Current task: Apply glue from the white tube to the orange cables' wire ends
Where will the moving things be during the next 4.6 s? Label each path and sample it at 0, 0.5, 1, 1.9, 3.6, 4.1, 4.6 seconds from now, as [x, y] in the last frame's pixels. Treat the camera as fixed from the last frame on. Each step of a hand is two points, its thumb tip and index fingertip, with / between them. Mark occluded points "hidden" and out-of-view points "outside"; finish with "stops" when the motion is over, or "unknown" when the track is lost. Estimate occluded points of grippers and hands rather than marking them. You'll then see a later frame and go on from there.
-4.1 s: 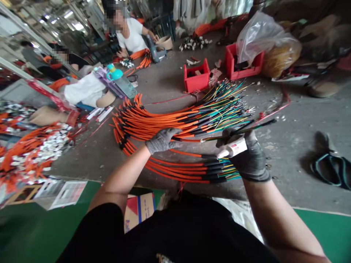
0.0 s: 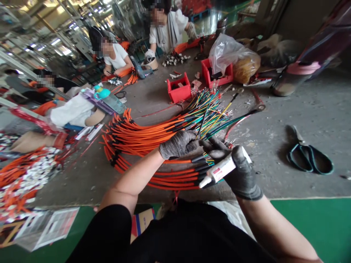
white glue tube: [222, 169] [205, 177] [203, 170] [201, 160] hidden [204, 166] [222, 159]
orange cable with colored wires: [180, 149] [172, 151] [168, 156] [163, 152] [174, 172] [174, 166] [182, 156]
left hand: [201, 142]/[196, 147] [193, 132]/[193, 141] [188, 178]/[191, 144] [183, 160]/[178, 145] [183, 205]/[186, 204] [180, 184]/[184, 180] [180, 147]/[183, 141]
right hand: [237, 146]/[212, 141] [220, 159]/[198, 151] unknown

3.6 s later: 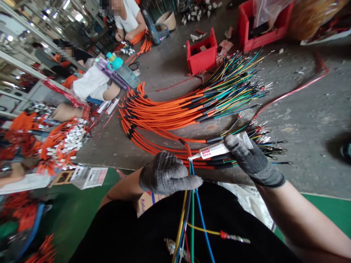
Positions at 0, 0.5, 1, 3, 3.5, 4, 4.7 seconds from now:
white glue tube: hidden [223, 146] [248, 141] [261, 123] [256, 129] [219, 145] hidden
orange cable with colored wires: [188, 149] [189, 142] [197, 133] hidden hidden hidden hidden
orange cable with colored wires: hidden hidden hidden [191, 121] [182, 119] [168, 115] [195, 127]
left hand: [195, 181]/[198, 181] [194, 162]/[199, 158] [197, 124]/[200, 117] [209, 123]/[205, 116] unknown

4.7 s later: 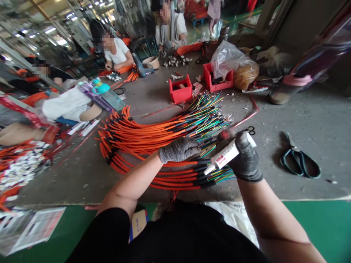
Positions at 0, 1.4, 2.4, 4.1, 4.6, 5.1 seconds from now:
white glue tube: hidden [203, 155] [196, 154] hidden [194, 165] hidden
orange cable with colored wires: [181, 150] [166, 153] [165, 145] [169, 169] [166, 160] [176, 153]
left hand: [198, 151]/[198, 154] [184, 177]/[188, 145] [183, 148]/[176, 140] [178, 199]/[179, 199] [176, 175]/[178, 172] [176, 155]/[176, 145]

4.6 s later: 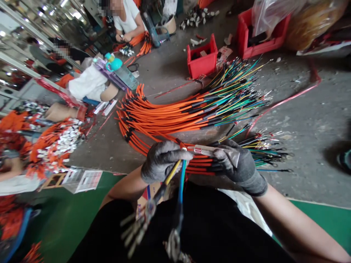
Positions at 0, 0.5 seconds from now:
orange cable with colored wires: [179, 144] [190, 136]
left hand: [189, 162]/[192, 158] [191, 139]/[191, 127]

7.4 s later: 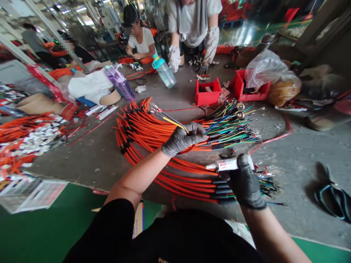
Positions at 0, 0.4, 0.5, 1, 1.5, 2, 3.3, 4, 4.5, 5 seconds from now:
white glue tube: [225, 160] [227, 158] [225, 160] [219, 162] [217, 164] [217, 161] [217, 173] [217, 166] [224, 160] [264, 170]
orange cable with colored wires: [183, 145] [187, 146] [189, 147] [188, 151] [190, 151] [191, 147] [189, 170] [191, 160] [192, 146] [190, 157]
left hand: [211, 138]/[204, 137] [195, 127]/[198, 148] [210, 148]/[206, 147] [204, 171]/[210, 136] [206, 165]/[205, 141] [208, 127]/[205, 130] [202, 205]/[205, 205] [203, 147]/[203, 149] [218, 139]/[219, 139] [188, 159]/[185, 155]

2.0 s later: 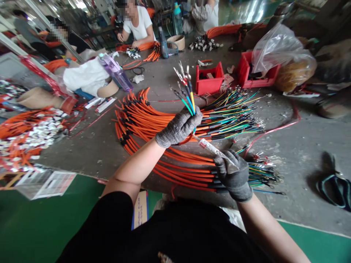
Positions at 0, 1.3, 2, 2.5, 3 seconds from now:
white glue tube: [215, 151] [216, 163] [214, 156] [222, 151] [264, 160]
orange cable with colored wires: [188, 137] [185, 160] [187, 150] [189, 136] [188, 148]
left hand: [205, 116]/[202, 119] [198, 194]/[200, 194] [199, 137]/[200, 139] [216, 128]/[217, 129] [187, 150]/[184, 146]
right hand: [216, 156]/[212, 157] [220, 166]/[216, 161] [219, 156]/[214, 164] [232, 148]/[222, 138] [260, 159]/[227, 157]

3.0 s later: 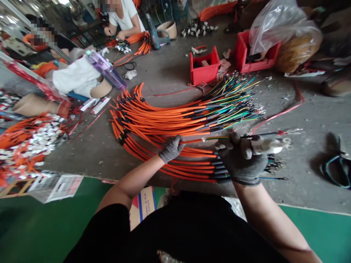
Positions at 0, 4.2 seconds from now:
white glue tube: [262, 147] [235, 162]
left hand: [185, 144]/[182, 140] [227, 119]/[226, 132]
right hand: [258, 147]/[224, 147] [254, 160]/[234, 142]

